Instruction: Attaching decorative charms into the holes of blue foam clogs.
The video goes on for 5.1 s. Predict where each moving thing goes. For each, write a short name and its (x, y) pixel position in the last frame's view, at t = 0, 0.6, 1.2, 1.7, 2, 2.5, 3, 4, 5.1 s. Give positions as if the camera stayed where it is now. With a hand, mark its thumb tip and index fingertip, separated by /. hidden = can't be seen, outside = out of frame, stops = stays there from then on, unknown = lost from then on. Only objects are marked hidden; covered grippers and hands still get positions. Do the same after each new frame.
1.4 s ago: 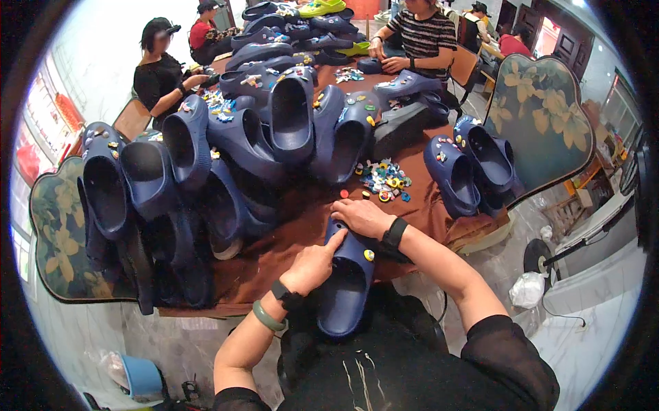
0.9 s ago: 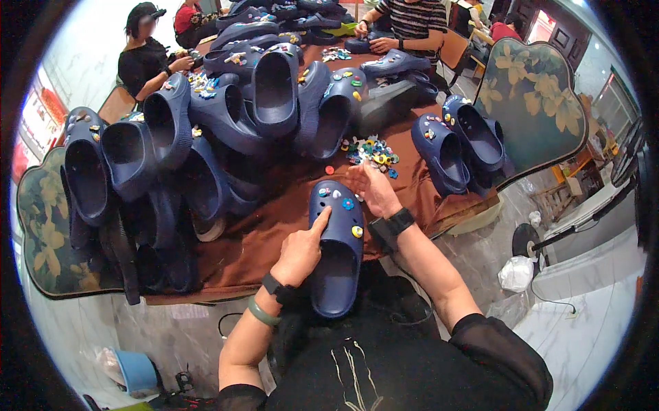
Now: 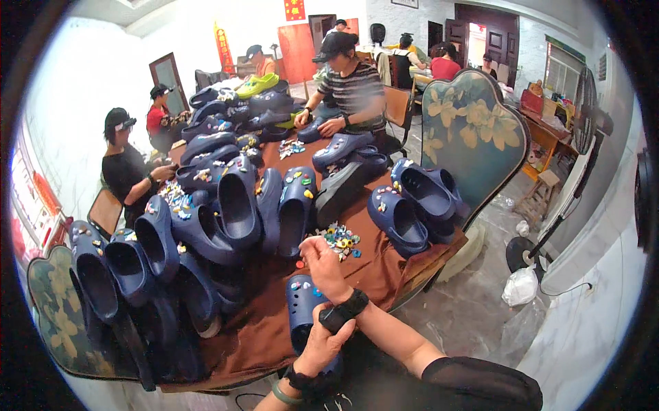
navy blue foam clog: (307, 316) (317, 328) (315, 335) (317, 336) (321, 336) (318, 334) (318, 332) (315, 329) (324, 328)
left hand: (353, 324)/(333, 306) (321, 321)/(308, 307) (297, 324)/(303, 305) (296, 326)/(304, 307) stops
right hand: (303, 243)/(303, 247) (296, 279)/(297, 271) (285, 289)/(284, 285) (284, 284)/(284, 284) (289, 272)/(290, 275) (301, 286)/(300, 277) (296, 281)/(300, 278) (312, 277)/(307, 276) (325, 308)/(338, 299)

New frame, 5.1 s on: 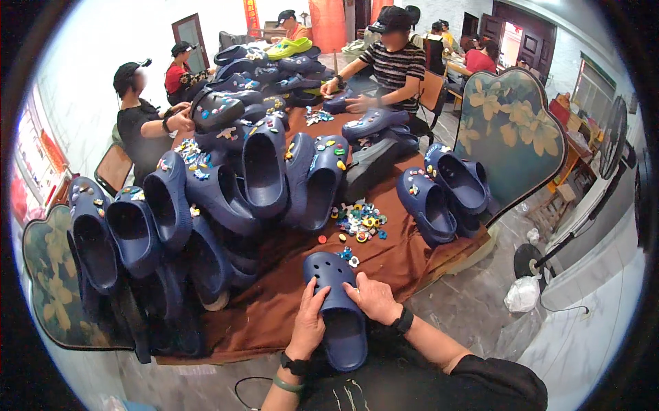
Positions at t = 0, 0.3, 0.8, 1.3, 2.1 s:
right hand: (343, 289)/(357, 281) (352, 285)/(359, 283) (347, 286)/(353, 283) (340, 287)/(352, 288) (335, 290)/(348, 293)

